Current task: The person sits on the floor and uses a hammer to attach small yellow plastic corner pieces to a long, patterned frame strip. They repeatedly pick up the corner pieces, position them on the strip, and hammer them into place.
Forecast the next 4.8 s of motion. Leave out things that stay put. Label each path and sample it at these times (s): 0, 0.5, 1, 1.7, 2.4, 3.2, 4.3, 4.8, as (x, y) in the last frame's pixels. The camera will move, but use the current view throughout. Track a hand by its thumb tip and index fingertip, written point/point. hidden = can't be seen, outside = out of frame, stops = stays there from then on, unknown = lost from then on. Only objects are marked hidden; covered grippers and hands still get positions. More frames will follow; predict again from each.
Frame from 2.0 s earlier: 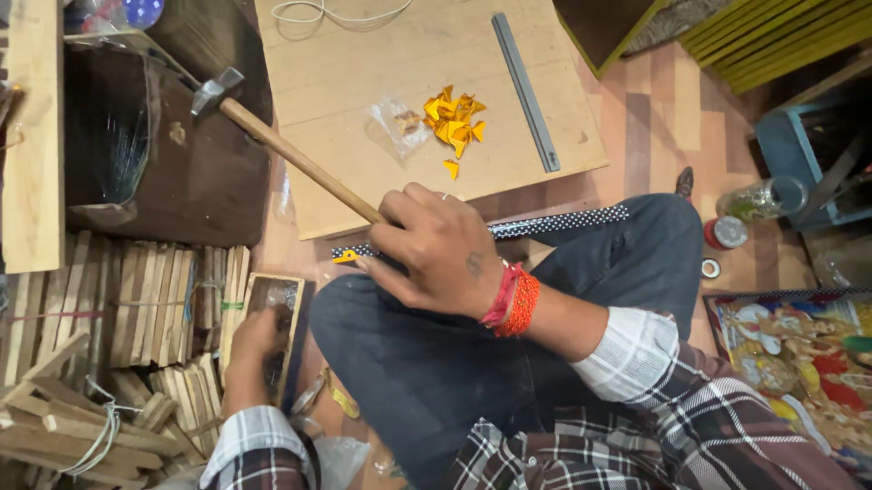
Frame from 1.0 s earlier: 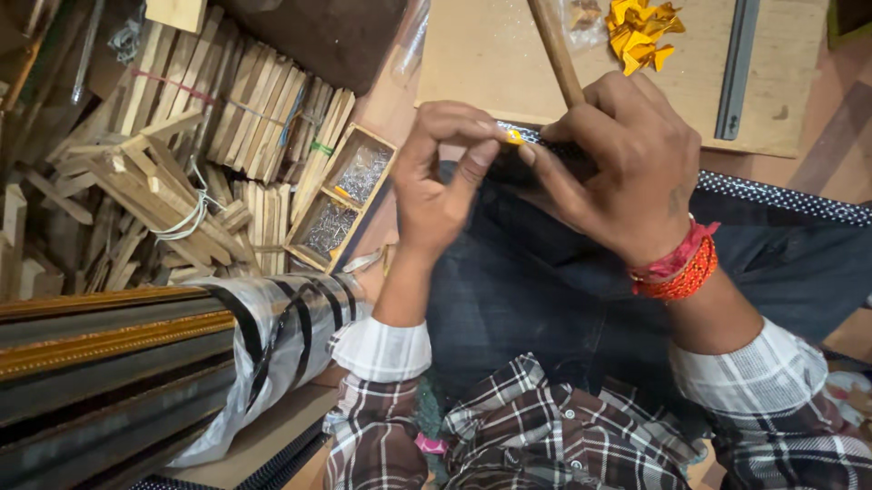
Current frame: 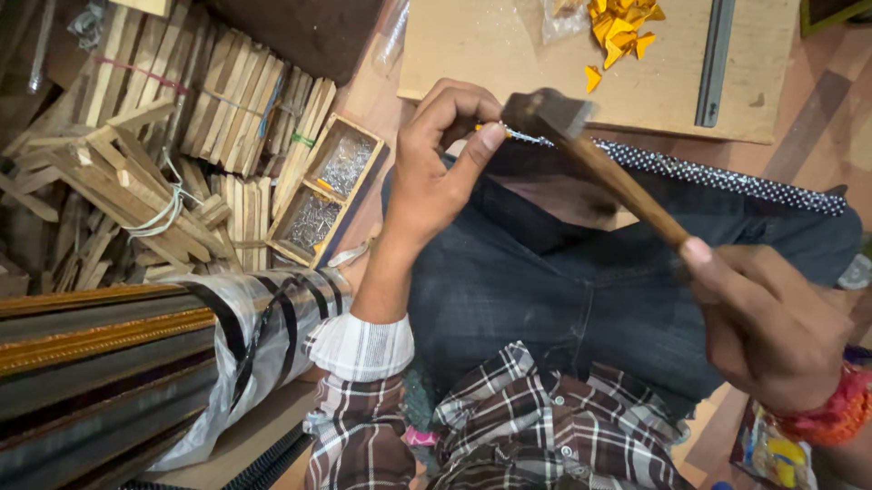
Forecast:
wooden-handled hammer: (620, 184) (622, 141) (612, 160) (622, 146) (606, 162) (600, 338) stops
black polka-dot picture frame: (668, 177) (660, 171) (655, 161) (653, 161) (650, 158) (469, 123) (489, 101) (487, 100)
yellow plastic corner piece: (485, 128) (495, 123) (502, 116) (499, 115) (497, 112) (310, 53) (331, 35) (333, 36)
yellow plastic corner piece: hidden hidden hidden hidden hidden hidden (666, 105) (648, 92)
left hand: (500, 129)/(495, 119) (504, 131)/(488, 87) (523, 130)/(512, 103) (522, 132)/(510, 108) (523, 132)/(511, 106) (327, 46)/(332, 40) (645, 106)/(654, 70) (639, 103)/(643, 79)
right hand: (704, 271)/(682, 229) (710, 264)/(696, 203) (711, 269)/(680, 207) (735, 261)/(708, 204) (709, 258)/(672, 199) (667, 188)/(667, 170) (673, 100)/(673, 79) (651, 91)/(680, 83)

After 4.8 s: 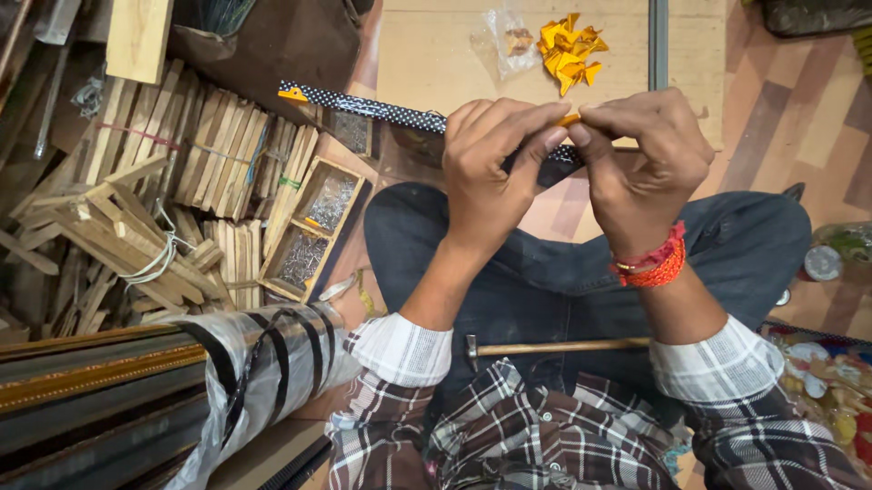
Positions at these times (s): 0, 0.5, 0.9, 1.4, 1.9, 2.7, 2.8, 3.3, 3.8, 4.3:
black polka-dot picture frame: (433, 136) (431, 131) (428, 129) (429, 132) (451, 132) (443, 125) (445, 124) (443, 128) (448, 128) (443, 121)
yellow plastic corner piece: (293, 94) (295, 90) (295, 88) (296, 89) (297, 79) (302, 67) (302, 65) (303, 66) (302, 66) (306, 77)
yellow plastic corner piece: (570, 120) (570, 128) (568, 134) (571, 137) (575, 141) (576, 132) (576, 130) (575, 127) (574, 129) (580, 146)
left hand: (563, 129)/(562, 109) (552, 139)/(567, 106) (542, 143)/(563, 116) (538, 140)/(565, 122) (466, 130)/(455, 101) (339, 216)/(341, 203) (339, 213)/(340, 198) (325, 199)/(320, 193) (350, 154)/(350, 139) (572, 143)/(575, 131)
right hand: (575, 118)/(594, 110) (575, 130)/(590, 120) (572, 140)/(591, 133) (573, 142)/(593, 135) (585, 149)/(596, 147) (591, 143)/(603, 138) (591, 142)/(602, 136) (587, 133)/(601, 135) (584, 138)/(598, 138) (577, 195)/(596, 164)

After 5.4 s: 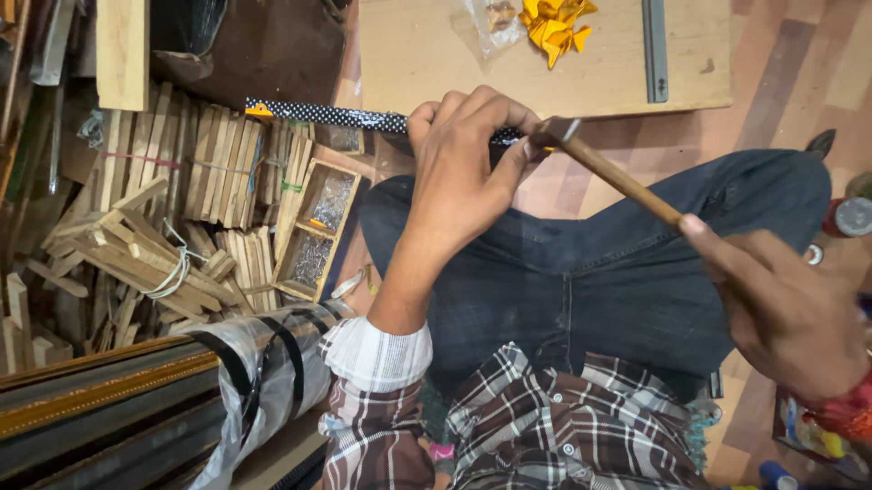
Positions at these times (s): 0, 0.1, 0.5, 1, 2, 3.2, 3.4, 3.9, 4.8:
wooden-handled hammer: (627, 184) (646, 174) (801, 179) (642, 165) (639, 197) (414, 96) (414, 96) (417, 101) (418, 111)
black polka-dot picture frame: (398, 132) (398, 131) (398, 127) (399, 123) (397, 120) (535, 151) (538, 157) (534, 157) (532, 163)
yellow plastic corner piece: (546, 144) (545, 146) (535, 137) (536, 133) (534, 131) (404, 143) (406, 148) (404, 149) (402, 154)
left hand: (530, 146)/(531, 129) (533, 148)/(530, 127) (532, 144)/(520, 80) (531, 144)/(519, 76) (552, 145)/(535, 111) (346, 188)/(340, 187) (339, 214)/(342, 207) (337, 203)/(335, 194) (348, 210)/(339, 178)
right hand: (729, 280)/(715, 230) (740, 277)/(733, 228) (738, 263)/(712, 211) (749, 261)/(726, 209) (686, 287)/(681, 237) (427, 153)/(436, 143) (428, 153)/(439, 144) (424, 156)/(439, 145) (426, 161)/(437, 151)

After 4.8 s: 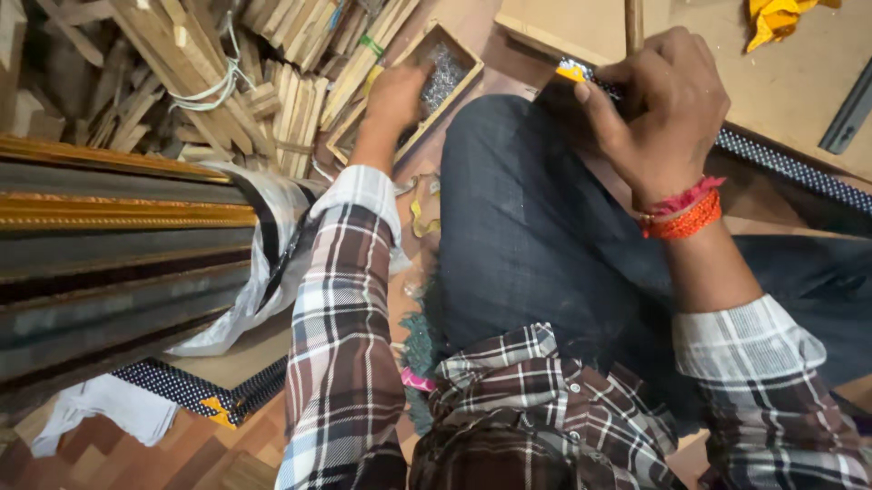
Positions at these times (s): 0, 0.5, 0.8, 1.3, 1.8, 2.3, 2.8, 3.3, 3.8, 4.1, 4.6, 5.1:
wooden-handled hammer: (634, 27) (635, 24) (635, 23) (633, 8) (633, 18) (652, 44) (638, 135) (688, 58) (631, 4) (621, 6) (657, 142) (670, 151)
black polka-dot picture frame: (729, 161) (732, 161) (730, 160) (746, 168) (738, 163) (753, 174) (734, 161) (755, 170) (739, 156) (743, 158) (740, 161) (745, 166)
left hand: (423, 103)/(431, 61) (430, 67)/(434, 54) (429, 62)/(425, 59) (429, 79)/(436, 64) (495, 49)/(497, 39) (573, 80)/(576, 70) stops
right hand: (593, 95)/(616, 90) (589, 92)/(616, 90) (591, 94)/(616, 91) (588, 93)/(616, 90) (590, 94)/(617, 90) (636, 115)/(676, 55) (690, 242)/(686, 199) (633, 147)/(651, 113) (595, 68)/(614, 66) (592, 73)/(605, 63) (699, 245)/(696, 201) (701, 249)/(706, 219)

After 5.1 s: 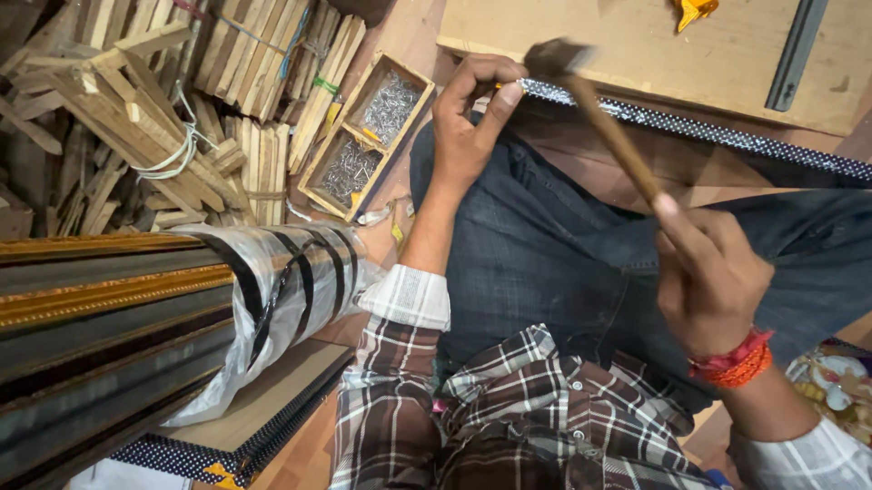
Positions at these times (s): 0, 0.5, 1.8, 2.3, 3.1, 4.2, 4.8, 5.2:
wooden-handled hammer: (616, 140) (591, 131) (595, 121) (646, 134) (594, 303) (619, 296) stops
black polka-dot picture frame: (688, 143) (676, 136) (684, 134) (685, 133) (592, 94) (567, 73) (567, 82) (564, 76)
yellow plastic corner piece: (499, 86) (508, 81) (510, 80) (509, 78) hidden outside outside outside
yellow plastic corner piece: hidden hidden hidden hidden hidden (778, 45) (741, 91) (737, 96)
left hand: (516, 86)/(512, 74) (529, 93)/(522, 68) (531, 91)/(519, 66) (529, 90)/(517, 68) (416, 3)/(419, 4) (729, 93)/(769, 41) (727, 96)/(735, 81) (710, 104)/(750, 73)
right hand: (665, 228)/(661, 199) (675, 230)/(659, 193) (656, 226)/(638, 184) (663, 216)/(657, 184) (647, 324)/(640, 304) (761, 70)/(808, 36) (737, 98)/(757, 92) (732, 108)/(760, 91)

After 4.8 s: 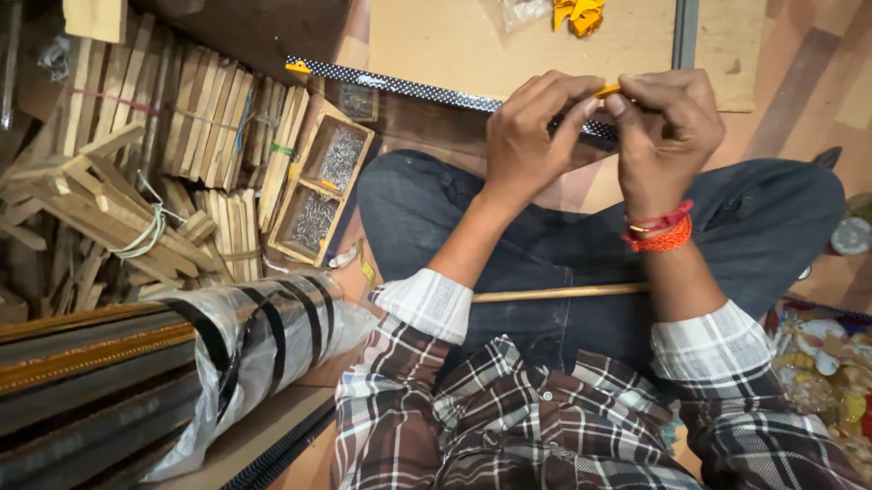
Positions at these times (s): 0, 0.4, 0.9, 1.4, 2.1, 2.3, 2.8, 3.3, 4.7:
wooden-handled hammer: (561, 293) (561, 293) (561, 293) (561, 293) (561, 293) (561, 293) (561, 293) (580, 306) (664, 196)
black polka-dot picture frame: (456, 112) (451, 107) (455, 104) (461, 105) (459, 102) (459, 105) (469, 114) (485, 98) (477, 106)
yellow plastic corner piece: (297, 67) (299, 64) (301, 60) (305, 42) (304, 44) (303, 47) (314, 66) (344, 45) (335, 55)
yellow plastic corner piece: (608, 91) (605, 96) (613, 98) (627, 113) (627, 115) (625, 118) (626, 137) (635, 127) hidden
left hand: (592, 98)/(594, 85) (582, 107)/(602, 76) (580, 107)/(603, 69) (375, 95)/(368, 83) (339, 159)/(339, 154) (327, 129)/(325, 127) (616, 131)/(619, 120) (619, 131)/(625, 118) (616, 132)/(617, 121)
right hand: (614, 97)/(626, 89) (610, 106)/(626, 88) (628, 110)/(640, 103) (640, 124)/(651, 116) (642, 126)/(650, 121) (638, 129)/(647, 126) (621, 144)/(631, 137) (612, 323)/(591, 294) (720, 298)/(721, 256)

